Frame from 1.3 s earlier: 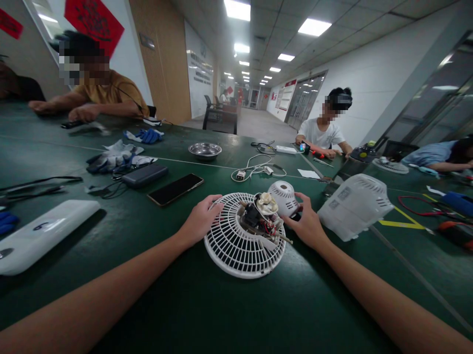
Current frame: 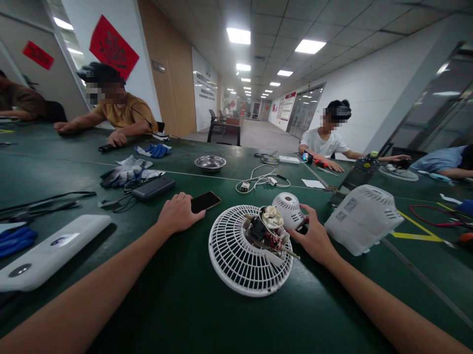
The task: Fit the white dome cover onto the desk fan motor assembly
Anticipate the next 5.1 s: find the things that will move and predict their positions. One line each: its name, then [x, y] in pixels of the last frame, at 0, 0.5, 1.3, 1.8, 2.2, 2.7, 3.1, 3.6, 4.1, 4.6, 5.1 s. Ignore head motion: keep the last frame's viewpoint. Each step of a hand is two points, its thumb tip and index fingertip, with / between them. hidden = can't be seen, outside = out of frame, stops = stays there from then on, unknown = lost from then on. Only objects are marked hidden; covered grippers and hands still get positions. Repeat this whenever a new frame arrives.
white fan grille with motor assembly: [251, 249] [251, 249] [251, 249] [252, 249] [252, 266] [254, 281] [251, 292] [247, 300] [246, 299] [246, 298] [251, 287]
white vented dome cover: [288, 210] [289, 210] [288, 210] [300, 205] [279, 226] [268, 238] [271, 249] [268, 254] [266, 254] [264, 252] [263, 248]
black smartphone: [199, 204] [198, 204] [187, 198] [179, 200] stops
left hand: [205, 211]/[192, 201] [204, 211]/[192, 199] [200, 202]/[193, 188] [226, 213]/[227, 212] [226, 222]/[228, 224] [233, 237]/[240, 218] [243, 262]/[246, 230] [249, 282]/[247, 244] [251, 285]/[247, 242] [252, 280]/[248, 240] [241, 251]/[245, 222]
right hand: [289, 227]/[299, 206] [290, 227]/[299, 205] [290, 227]/[299, 205] [317, 212]/[314, 207] [296, 247]/[303, 220] [282, 269]/[293, 223] [290, 285]/[291, 229] [277, 290]/[285, 226] [276, 287]/[287, 222] [272, 285]/[284, 221] [266, 291]/[276, 226]

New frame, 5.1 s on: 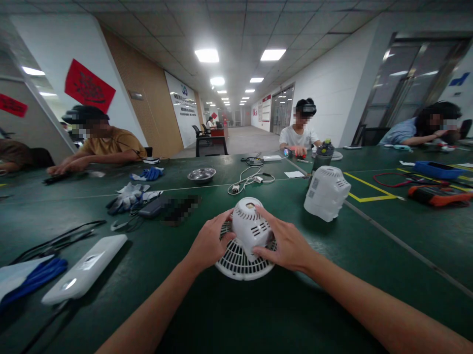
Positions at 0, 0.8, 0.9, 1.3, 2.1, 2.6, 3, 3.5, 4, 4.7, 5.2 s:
white fan grille with motor assembly: [245, 252] [248, 250] [248, 250] [248, 251] [248, 248] [245, 238] [245, 238] [243, 221] [246, 227] [233, 221] [233, 222]
white vented dome cover: [250, 225] [249, 226] [249, 226] [249, 227] [249, 226] [254, 215] [254, 215] [266, 202] [268, 208] [290, 208] [290, 208]
stack of white dome covers: [327, 193] [327, 193] [327, 193] [327, 193] [327, 193] [327, 193] [327, 193] [327, 193] [327, 193] [327, 194] [322, 184]
left hand: [235, 232]/[235, 212] [244, 250]/[239, 204] [243, 252]/[238, 205] [241, 252]/[240, 205] [241, 248]/[236, 204] [226, 222]/[219, 201] [219, 215]/[219, 221] [210, 211]/[212, 204] [226, 216]/[223, 218] [217, 216]/[214, 216] [217, 216]/[215, 216]
right hand: [254, 250]/[255, 207] [262, 250]/[254, 209] [262, 249]/[253, 209] [260, 253]/[251, 211] [261, 248]/[253, 208] [274, 225]/[266, 201] [265, 230]/[267, 200] [267, 220]/[268, 204] [272, 212]/[270, 203] [326, 193]/[346, 176] [313, 196]/[332, 190]

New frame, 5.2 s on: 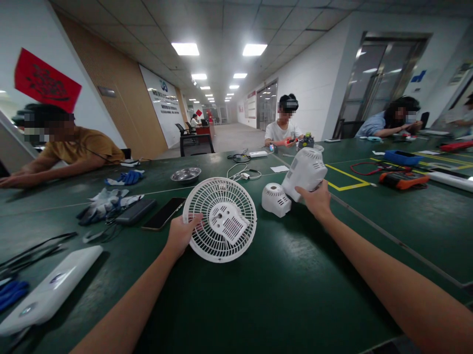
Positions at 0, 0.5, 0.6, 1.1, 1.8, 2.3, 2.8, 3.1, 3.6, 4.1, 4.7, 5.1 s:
white vented dome cover: [310, 164] [294, 176] [293, 175] [293, 153] [313, 160] [310, 163] [314, 159] [306, 160] [264, 196] [263, 200] stops
stack of white dome covers: [304, 175] [292, 183] [291, 183] [285, 166] [307, 174] [305, 179] [308, 184] stops
left hand: [202, 216]/[201, 216] [202, 215]/[201, 215] [202, 215]/[201, 215] [203, 214]/[201, 214] [202, 215]/[201, 215] [202, 215]/[201, 215] [202, 215]/[201, 215] [202, 215]/[202, 215] [202, 215]/[201, 215] [202, 214]/[202, 216] [201, 211]/[200, 212] [245, 250]/[248, 248]
right hand: [296, 188]/[313, 180] [288, 196]/[302, 188] [288, 197]/[302, 190] [279, 187]/[295, 180] [304, 187]/[318, 178] [310, 179]/[325, 166] [313, 176]/[329, 162] [304, 180]/[323, 162] [269, 208]/[276, 196] [250, 212]/[246, 215] [248, 212]/[243, 207] [238, 226]/[240, 201]

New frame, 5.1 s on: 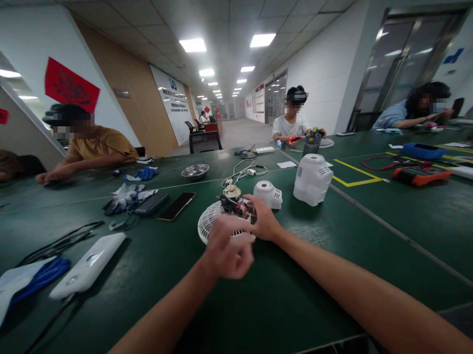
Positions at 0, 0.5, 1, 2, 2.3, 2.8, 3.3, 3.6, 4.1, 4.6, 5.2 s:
left hand: [246, 239]/[248, 236] [428, 333]/[407, 316] [408, 316]/[390, 305] [393, 312]/[374, 304] [387, 302]/[363, 291] [396, 309]/[374, 296] [407, 317]/[373, 296] [425, 327]/[390, 295] [447, 346]/[393, 303] [420, 323]/[374, 286] [404, 325]/[375, 296]
right hand: [242, 219]/[244, 196] [236, 225]/[235, 200] stops

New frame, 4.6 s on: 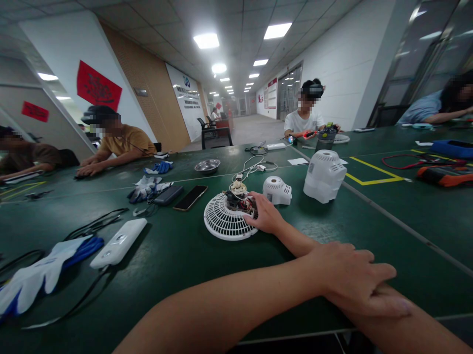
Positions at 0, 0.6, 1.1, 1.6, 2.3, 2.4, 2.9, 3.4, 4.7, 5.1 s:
white fan grille with motor assembly: [231, 214] [231, 214] [231, 214] [237, 211] [249, 217] [248, 218] [248, 218] [248, 222] [243, 230] [243, 235]
white vented dome cover: [277, 190] [277, 190] [277, 190] [277, 190] [277, 188] [278, 187] [257, 187] [252, 197] [253, 203] [252, 207]
left hand: [429, 317]/[384, 282] [411, 317]/[384, 292] [426, 338]/[393, 292] [272, 217]/[265, 227] [224, 201]/[224, 200] [224, 202]/[224, 201] [224, 201]/[224, 201] [222, 204]/[222, 205] [241, 217]/[241, 199] [244, 225]/[241, 206]
right hand: [246, 215]/[247, 193] [246, 215]/[247, 194] [246, 215]/[247, 194] [259, 217]/[259, 194] [280, 199]/[284, 179] [280, 195]/[288, 180] [263, 196]/[272, 179] [261, 208]/[263, 186] [264, 215]/[263, 188] [260, 219]/[258, 190]

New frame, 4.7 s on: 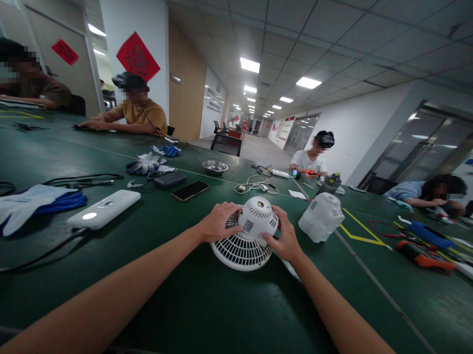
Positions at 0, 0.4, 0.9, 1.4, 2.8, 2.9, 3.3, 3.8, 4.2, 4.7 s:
white fan grille with motor assembly: [242, 241] [239, 245] [238, 250] [238, 249] [235, 252] [235, 255] [237, 255] [245, 257] stops
white vented dome cover: [258, 218] [255, 221] [254, 223] [254, 224] [252, 225] [252, 227] [253, 226] [255, 231] stops
left hand: [245, 227]/[247, 210] [244, 236]/[243, 217] [245, 237]/[245, 219] [244, 238]/[243, 220] [242, 241]/[246, 217] [242, 244]/[247, 219] [243, 242]/[245, 218] [247, 255]/[256, 203] [247, 251]/[256, 207] [247, 254]/[256, 209]
right hand: [264, 233]/[271, 207] [260, 236]/[266, 207] [261, 237]/[267, 207] [260, 238]/[265, 209] [254, 246]/[261, 208] [256, 249]/[261, 209] [256, 246]/[263, 207] [259, 252]/[262, 210] stops

